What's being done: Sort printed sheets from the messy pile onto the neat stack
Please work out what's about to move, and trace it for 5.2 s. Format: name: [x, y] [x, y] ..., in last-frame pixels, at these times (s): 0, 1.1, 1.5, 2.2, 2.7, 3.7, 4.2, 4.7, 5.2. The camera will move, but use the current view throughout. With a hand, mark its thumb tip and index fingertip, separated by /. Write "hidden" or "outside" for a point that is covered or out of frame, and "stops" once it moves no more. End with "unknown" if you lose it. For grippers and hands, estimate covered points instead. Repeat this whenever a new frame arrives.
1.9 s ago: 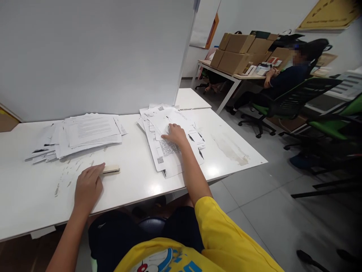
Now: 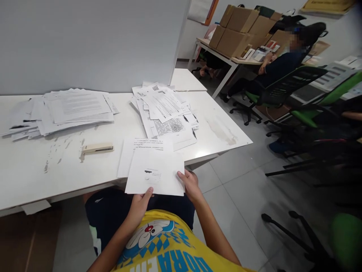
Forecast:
mostly blank sheet with a black mark: [156, 172] [184, 159] [130, 158] [139, 157] [134, 162] [108, 125] [95, 106] [93, 106] [77, 108]
right hand: [178, 171]/[174, 169] [202, 166]/[200, 168] [161, 154]/[157, 146] [161, 159]/[163, 150] [156, 163]/[158, 153] unknown

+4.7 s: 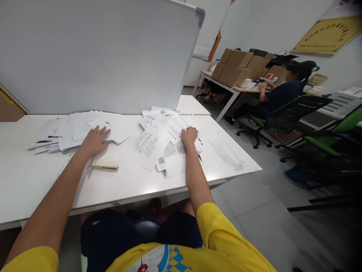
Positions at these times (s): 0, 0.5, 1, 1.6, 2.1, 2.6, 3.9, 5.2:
mostly blank sheet with a black mark: [110, 127] [97, 128] [95, 125] [100, 124] stops
printed sheet with black section labels: [175, 128] [177, 128] [182, 127] [179, 139] [144, 156] [140, 162] [163, 147] [158, 171]
left hand: [111, 140]/[111, 136] [99, 134]/[100, 134] [101, 136]/[101, 135] [102, 134]/[104, 135] [108, 136]/[109, 138] [109, 137]/[110, 140] [142, 147]/[140, 135] [131, 170]/[128, 160]
right hand: [183, 130]/[187, 129] [193, 129]/[194, 126] [200, 129]/[201, 124] [187, 158]/[190, 152] [142, 177]/[147, 163] [159, 159]/[163, 154] [185, 162]/[193, 165] [182, 175]/[182, 171]

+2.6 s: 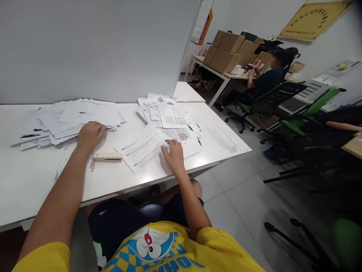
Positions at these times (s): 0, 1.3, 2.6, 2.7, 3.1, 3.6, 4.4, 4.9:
printed sheet with black section labels: [144, 150] [173, 132] [169, 157] [165, 161] [150, 172] [151, 171] [167, 153] [135, 134]
left hand: [105, 127]/[105, 130] [146, 134]/[142, 122] [137, 158]/[131, 148] [126, 156]/[123, 146] [123, 158]/[124, 148] [126, 161]/[127, 149] [130, 164]/[118, 144] unknown
right hand: [162, 146]/[164, 141] [188, 147]/[194, 149] [187, 159]/[185, 155] [183, 162]/[181, 158] [170, 172]/[167, 165] [171, 170]/[169, 163] [188, 159]/[185, 153] [159, 123]/[158, 114]

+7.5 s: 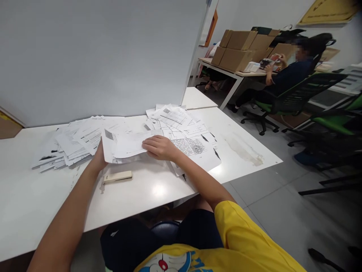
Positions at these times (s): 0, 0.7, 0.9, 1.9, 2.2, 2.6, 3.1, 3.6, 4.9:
invoice sheet with a QR code: [126, 147] [126, 150] [127, 143] [127, 138] [128, 140] [128, 141] [129, 146] [165, 182] [174, 186]
sheet with dense text: [136, 144] [139, 140] [179, 119] [180, 125] stops
left hand: [106, 136]/[120, 134] [111, 138]/[113, 140] [112, 137]/[113, 140] [105, 136]/[106, 141] [106, 136]/[105, 146] [105, 138]/[106, 138] [105, 142]/[106, 147] [133, 156]/[134, 159] [128, 158]/[137, 152]
right hand: [146, 150]/[142, 151] [154, 140]/[150, 141] [192, 114]/[186, 114] [170, 123]/[168, 119] [153, 138]/[151, 134] [152, 138]/[153, 135] [153, 142]/[155, 142] [189, 180]/[189, 176] [196, 180]/[196, 177]

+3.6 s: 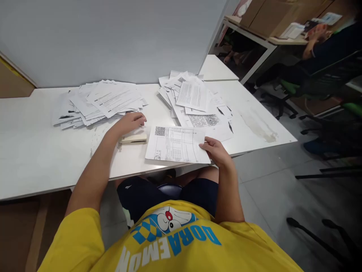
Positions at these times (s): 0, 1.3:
invoice sheet with a QR code: [177, 144] [186, 148]
left hand: [146, 119]/[146, 123] [141, 120]/[150, 115]
right hand: [200, 144]/[199, 142] [207, 144]/[206, 142]

